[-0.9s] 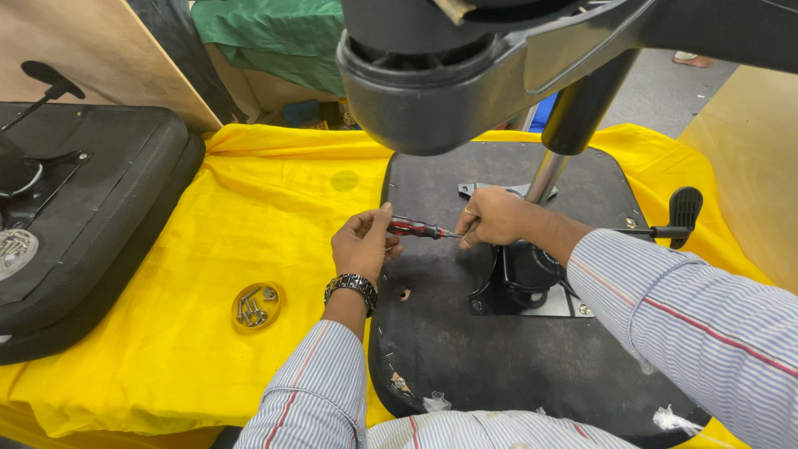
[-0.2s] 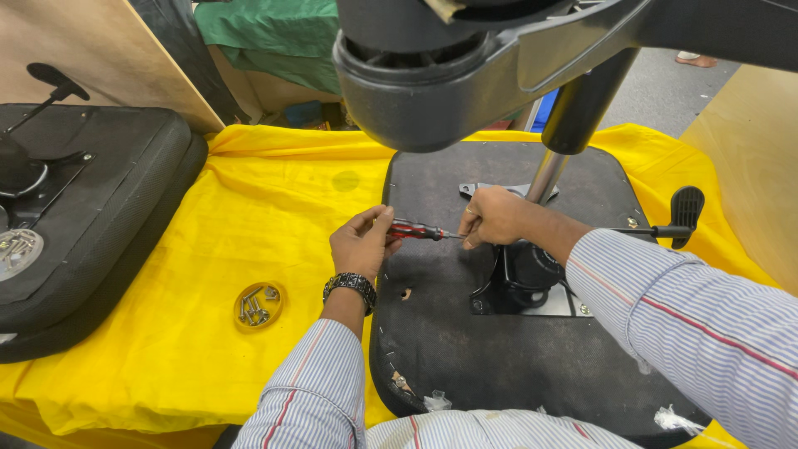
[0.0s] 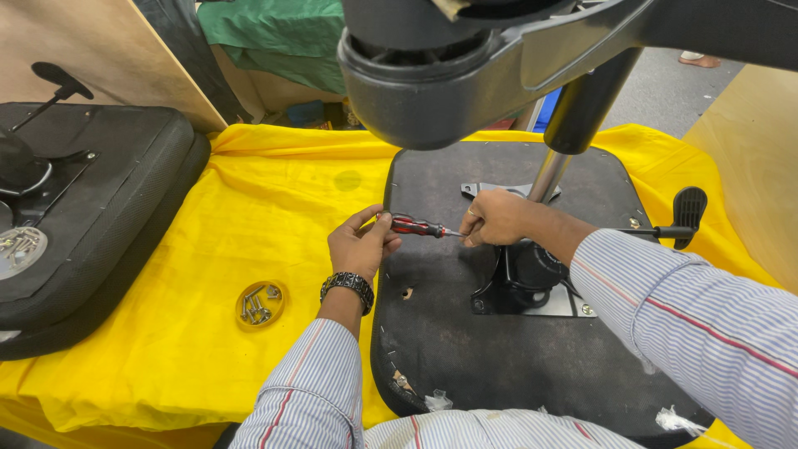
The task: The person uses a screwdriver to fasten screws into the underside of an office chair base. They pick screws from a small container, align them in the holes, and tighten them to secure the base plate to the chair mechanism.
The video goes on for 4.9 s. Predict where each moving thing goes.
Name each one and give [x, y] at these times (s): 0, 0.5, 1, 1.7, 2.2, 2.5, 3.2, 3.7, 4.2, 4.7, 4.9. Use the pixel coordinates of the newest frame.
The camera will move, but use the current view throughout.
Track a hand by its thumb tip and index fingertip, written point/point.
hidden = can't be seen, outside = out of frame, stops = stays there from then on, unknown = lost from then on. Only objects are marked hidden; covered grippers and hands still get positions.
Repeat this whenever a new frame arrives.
red and black handled screwdriver: [435, 229] [432, 234] [431, 246] [431, 237] [435, 235] [433, 240] [423, 246] [295, 247] [194, 309] [207, 305] [207, 306]
left hand: [388, 215]/[381, 209] [383, 209]/[386, 217] [393, 221]/[381, 232] [380, 216]/[385, 208] [388, 208]/[389, 204] [396, 219]/[386, 214] [399, 225]/[389, 213] [279, 260]/[272, 263] [178, 329]/[181, 338] [188, 329]/[190, 333] [230, 281]/[230, 282]
right hand: [466, 246]/[461, 236] [467, 248]/[464, 238] [467, 256]/[469, 240] [466, 253]/[465, 238] [466, 249]/[461, 237] [465, 247]/[458, 236] [464, 250]/[456, 235] [448, 234]/[451, 215] [453, 242]/[457, 226] [456, 228]/[455, 220] [457, 217]/[457, 207]

